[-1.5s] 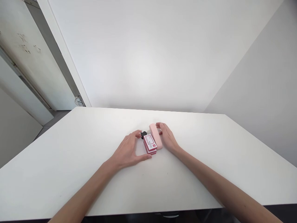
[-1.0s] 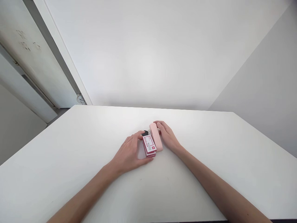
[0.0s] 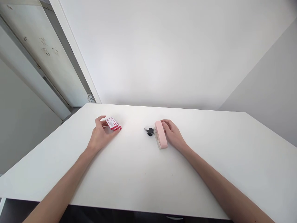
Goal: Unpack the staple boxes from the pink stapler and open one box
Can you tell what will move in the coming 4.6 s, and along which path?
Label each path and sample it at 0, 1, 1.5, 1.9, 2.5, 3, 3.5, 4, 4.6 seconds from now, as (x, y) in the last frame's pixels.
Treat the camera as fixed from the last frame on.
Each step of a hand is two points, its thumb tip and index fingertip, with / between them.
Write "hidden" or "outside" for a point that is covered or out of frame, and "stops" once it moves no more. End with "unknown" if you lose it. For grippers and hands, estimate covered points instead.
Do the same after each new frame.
pink stapler: (161, 134) (161, 135) (161, 135) (161, 135) (161, 135) (161, 135) (160, 136) (159, 134) (155, 136)
red and white staple box: (112, 123) (97, 123) (92, 127) (99, 129) stops
red and white staple box: (116, 128) (108, 127) (105, 126) (108, 128) (109, 127) (105, 128) stops
black binder clips: (150, 131) (150, 131) (150, 131) (150, 131) (150, 131) (150, 133) (138, 124) (120, 121) (118, 124)
left hand: (120, 130)/(106, 117) (106, 125)/(91, 119) (100, 130)/(91, 125) (104, 127)/(100, 119) (114, 129)/(109, 121) (146, 139)/(154, 133) (139, 133)/(143, 127) (128, 131)/(125, 122) (148, 140)/(150, 140)
right hand: (163, 123)/(160, 123) (163, 124)/(160, 124) (163, 124)/(160, 124) (162, 124)/(160, 124) (162, 124)/(160, 124) (161, 124)/(159, 124) (157, 127)/(158, 123) (156, 137)/(155, 127) (151, 140)/(149, 136)

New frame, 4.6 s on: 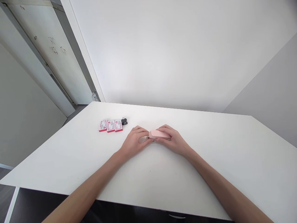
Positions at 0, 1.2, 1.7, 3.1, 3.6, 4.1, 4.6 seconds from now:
pink stapler: (160, 135) (158, 135) (157, 137) (157, 127) (153, 125) (154, 127) (141, 117)
strip of metal staples: hidden hidden hidden (145, 128) (155, 135) (172, 120) (171, 121)
left hand: (153, 139)/(154, 138) (156, 143)/(157, 143) (154, 142)/(156, 144) (144, 125)/(144, 126) (155, 133)/(153, 130) (156, 142)/(162, 134) (147, 135)/(149, 123)
right hand: (156, 139)/(154, 135) (159, 136)/(154, 132) (160, 139)/(152, 134) (158, 133)/(161, 118) (156, 137)/(153, 134) (174, 121)/(171, 120) (173, 121)/(170, 121)

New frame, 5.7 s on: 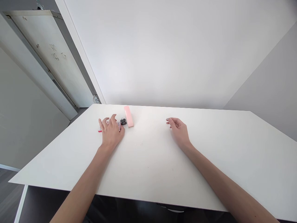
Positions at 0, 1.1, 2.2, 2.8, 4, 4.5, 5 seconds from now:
red and white staple box: (118, 126) (141, 139) (147, 136) (144, 131) stops
strip of metal staples: (168, 120) (154, 133) (154, 131) (154, 131) (155, 137) (156, 134) (153, 137)
left hand: (121, 126)/(117, 116) (151, 148)/(146, 127) (148, 130)/(152, 127) (144, 126)/(142, 127) (144, 126)/(149, 124) (144, 125)/(148, 126) (147, 128)/(150, 127)
right hand: (169, 119)/(167, 121) (156, 133)/(150, 135) (156, 132)/(152, 134) (157, 130)/(153, 133) (157, 136)/(153, 140) (158, 133)/(154, 135) (153, 136)/(152, 139)

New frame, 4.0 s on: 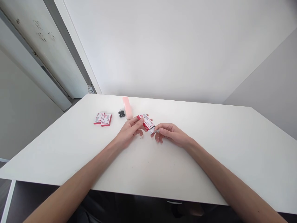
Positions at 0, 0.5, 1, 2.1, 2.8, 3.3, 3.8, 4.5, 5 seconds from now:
red and white staple box: (146, 123) (145, 122) (146, 123) (148, 125) (150, 127) (147, 128) (125, 111) (115, 123) (113, 120)
left hand: (145, 118)/(149, 117) (144, 118)/(148, 118) (147, 120)/(150, 119) (149, 125)/(151, 118) (154, 134)/(154, 119) (155, 135)/(150, 120) (133, 115)/(123, 103) (121, 129)/(114, 109) (119, 121)/(111, 109)
right hand: (159, 130)/(154, 133) (160, 126)/(155, 128) (154, 129)/(153, 132) (158, 124)/(155, 121) (156, 128)/(154, 123) (154, 128)/(151, 128) (156, 123)/(152, 127) (158, 121)/(153, 127) (158, 121)/(152, 128)

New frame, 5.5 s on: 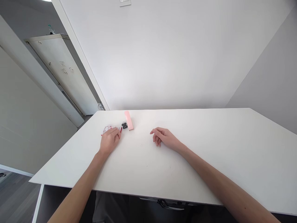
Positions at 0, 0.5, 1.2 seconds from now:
left hand: (115, 135)/(118, 139) (121, 141)/(124, 146) (154, 144)/(156, 149)

